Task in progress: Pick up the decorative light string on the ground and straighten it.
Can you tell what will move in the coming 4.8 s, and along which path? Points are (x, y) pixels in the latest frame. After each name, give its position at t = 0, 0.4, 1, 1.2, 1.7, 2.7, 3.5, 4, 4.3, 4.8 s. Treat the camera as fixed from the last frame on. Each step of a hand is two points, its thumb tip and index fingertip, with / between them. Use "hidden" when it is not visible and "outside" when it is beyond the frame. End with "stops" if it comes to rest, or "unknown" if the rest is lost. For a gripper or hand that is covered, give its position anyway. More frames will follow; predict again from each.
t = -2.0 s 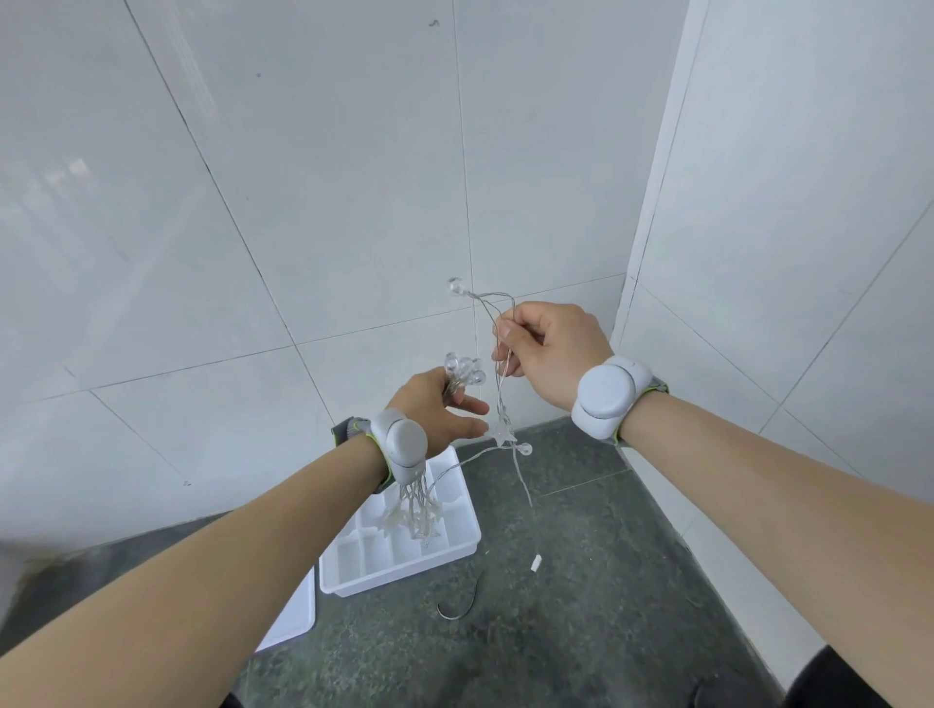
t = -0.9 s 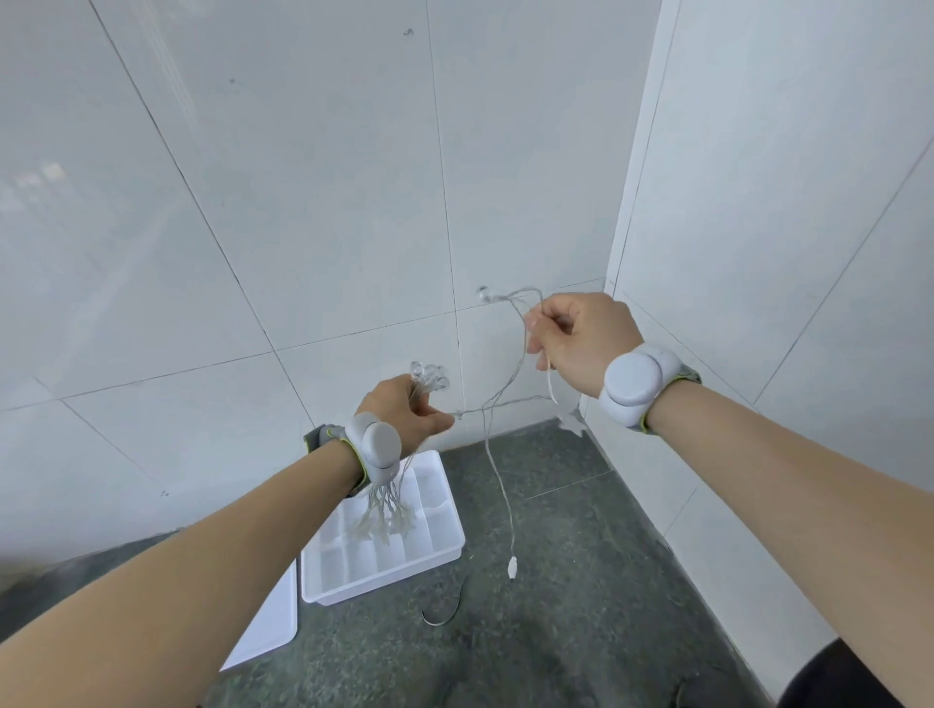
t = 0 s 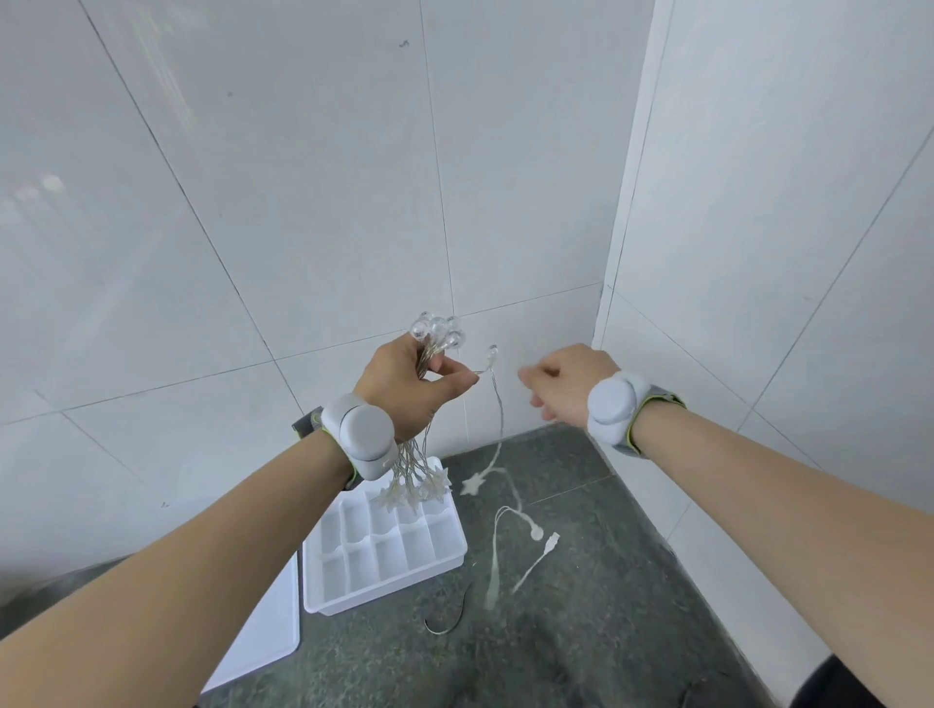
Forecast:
decorative light string: (419, 431) (419, 430) (416, 418) (428, 415) (460, 421) (429, 357) (352, 379) (404, 401) (449, 419) (437, 411)
left hand: (473, 371)/(431, 368) (472, 365)/(428, 366) (438, 319)/(444, 349) (435, 319)/(453, 361) (469, 340)/(485, 371) (419, 248)/(433, 282) (351, 289)/(365, 317) (406, 323)/(420, 346) (452, 344)/(468, 366) (450, 330)/(457, 355)
right hand: (529, 367)/(540, 398) (496, 341)/(496, 350) (474, 338)/(492, 352) (464, 347)/(485, 359) (470, 314)/(486, 325) (453, 460)/(485, 480) (499, 427)/(490, 414) (482, 358)/(486, 354) (465, 340)/(489, 347) (499, 287)/(507, 328)

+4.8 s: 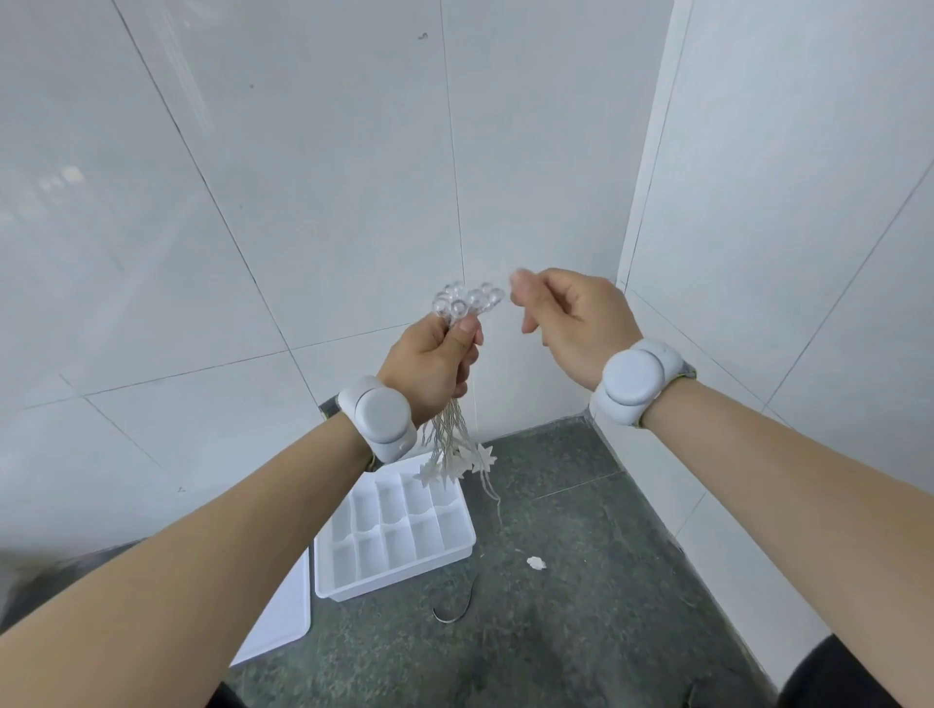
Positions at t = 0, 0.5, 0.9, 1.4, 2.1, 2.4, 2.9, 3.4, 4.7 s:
decorative light string: (452, 400) (429, 357) (388, 334) (356, 334) (404, 425) (367, 416) (399, 423) (387, 435) (423, 430)
left hand: (466, 320)/(473, 345) (427, 259)/(439, 289) (366, 237)/(383, 262) (332, 239)/(351, 263) (447, 353)/(449, 378) (412, 351)/(415, 374) (437, 368)/(440, 390) (434, 363)/(437, 386) (468, 366)/(467, 393)
right hand: (517, 277)/(523, 318) (488, 458)/(470, 444) (446, 463)/(442, 438) (455, 443)/(460, 460) (460, 385)/(473, 386) (506, 345)/(510, 349) (472, 389)/(474, 386) (477, 381)/(479, 386) (476, 333)/(485, 338)

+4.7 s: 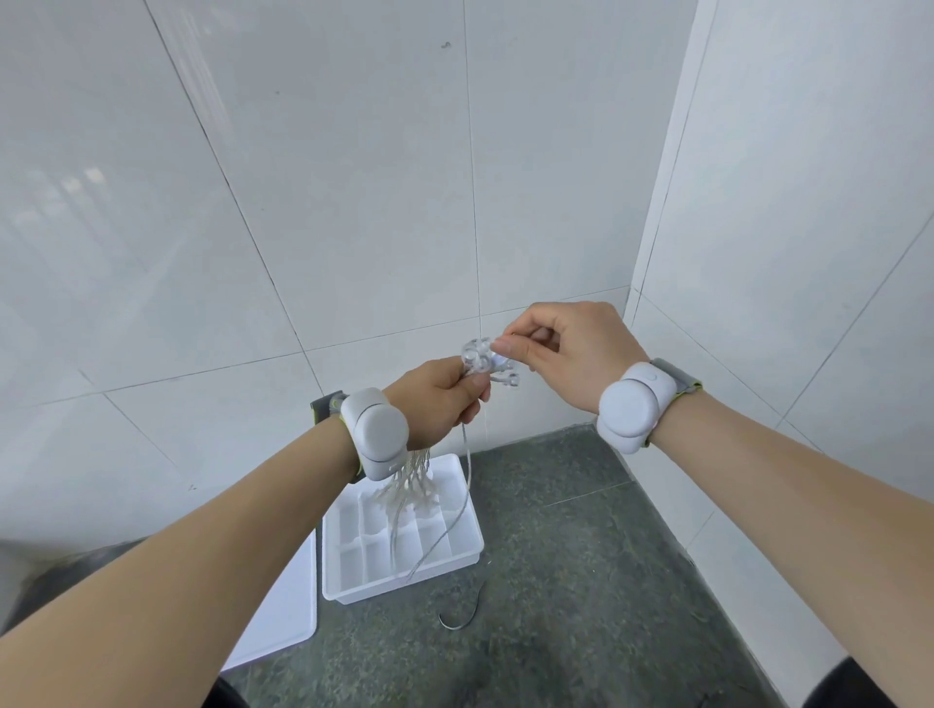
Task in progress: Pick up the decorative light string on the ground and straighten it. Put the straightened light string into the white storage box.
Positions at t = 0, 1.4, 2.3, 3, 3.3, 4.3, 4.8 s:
decorative light string: (438, 435) (473, 393) (459, 415) (476, 455) (479, 457) (460, 501) (449, 495)
left hand: (484, 371)/(482, 399) (471, 314)/(487, 338) (433, 375)/(449, 396) (486, 514)/(478, 451) (494, 459)/(472, 473) (451, 492)/(446, 519) (443, 486)/(440, 513)
right hand: (493, 339)/(502, 344) (444, 435)/(461, 438) (477, 432)/(512, 446) (468, 468)/(495, 464) (492, 467)/(525, 467) (456, 623)/(464, 615) (473, 621)/(480, 621)

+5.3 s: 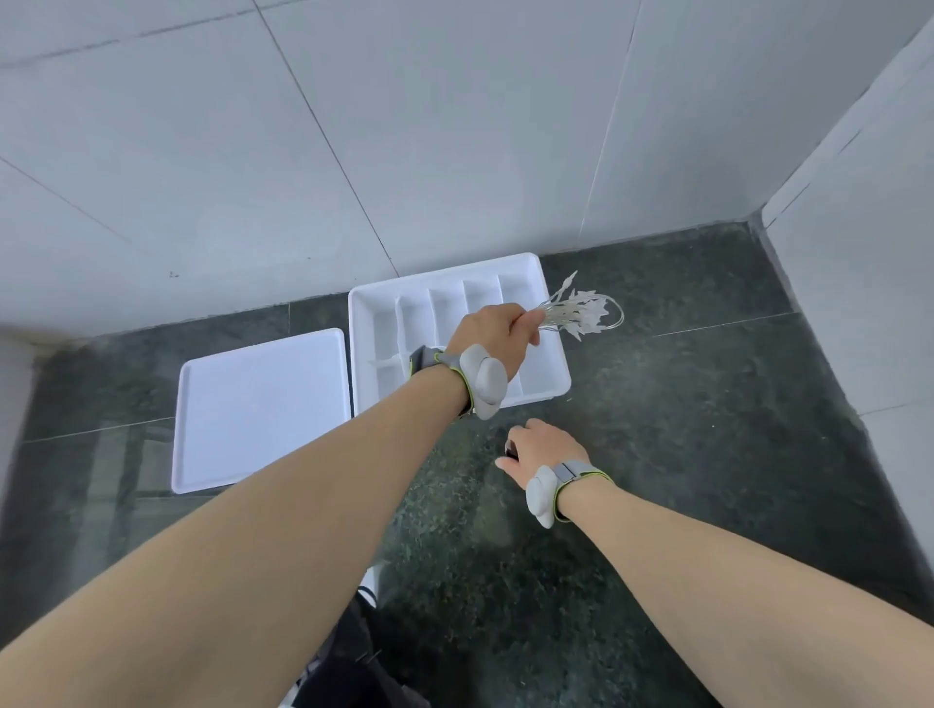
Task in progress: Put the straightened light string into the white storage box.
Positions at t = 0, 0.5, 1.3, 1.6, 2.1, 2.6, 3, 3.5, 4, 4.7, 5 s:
decorative light string: (549, 315) (551, 282) outside outside outside outside outside hidden (925, 20) hidden outside
black cable tie: (511, 450) (511, 405) hidden outside hidden hidden hidden hidden hidden hidden hidden
left hand: (533, 306)/(528, 343) (535, 264)/(533, 311) outside outside unknown
right hand: (500, 454)/(516, 446) (523, 410)/(535, 423) unknown

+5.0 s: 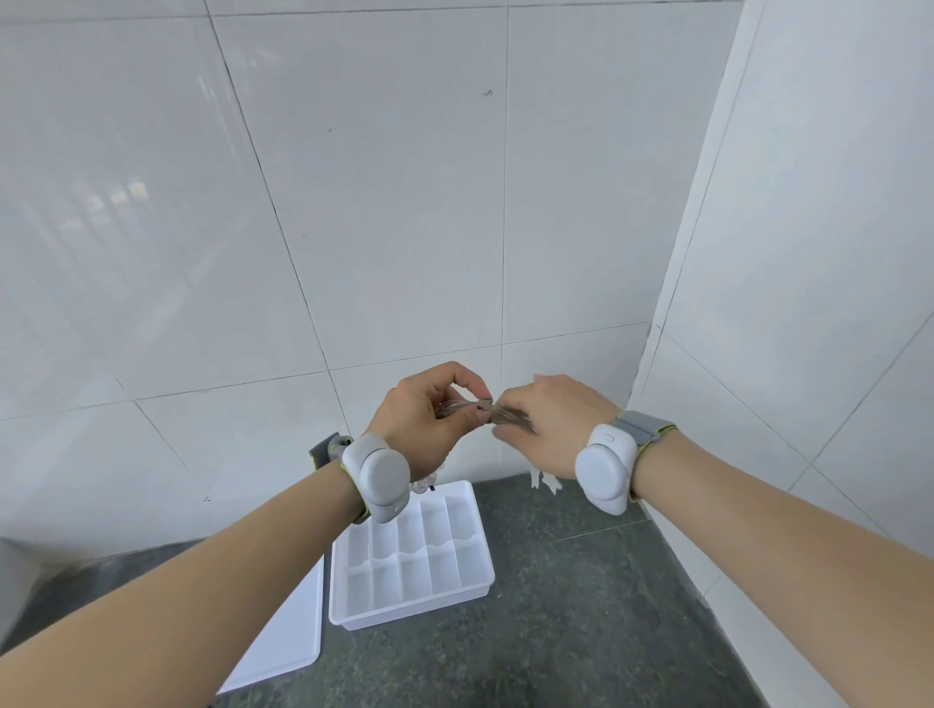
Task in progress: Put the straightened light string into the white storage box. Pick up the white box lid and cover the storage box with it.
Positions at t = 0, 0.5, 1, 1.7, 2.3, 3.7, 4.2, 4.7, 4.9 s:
decorative light string: (490, 412) (489, 409) (480, 413) (478, 418) (413, 474) (411, 575) (411, 575) hidden hidden
black cable tie: (486, 407) (486, 425) (491, 405) (480, 412) (420, 465) (409, 567) (409, 567) hidden hidden
white box lid: (289, 628) (289, 628) (289, 628) (289, 628) (289, 628) (289, 628) (156, 575) (307, 518) (366, 520)
left hand: (488, 407)/(486, 402) (491, 420)/(483, 411) (490, 425)/(485, 385) (485, 427)/(487, 414) (390, 484)/(377, 483) (222, 616)/(189, 614) (163, 647)/(140, 662) (262, 568)/(265, 569) (317, 556)/(318, 556)
right hand: (491, 424)/(501, 428) (498, 411)/(516, 429) (496, 421)/(517, 437) (498, 420)/(505, 434) (439, 468)/(451, 472) (283, 603)/(302, 596) (280, 588)/(305, 582) (428, 504)/(422, 507) (474, 518)/(469, 525)

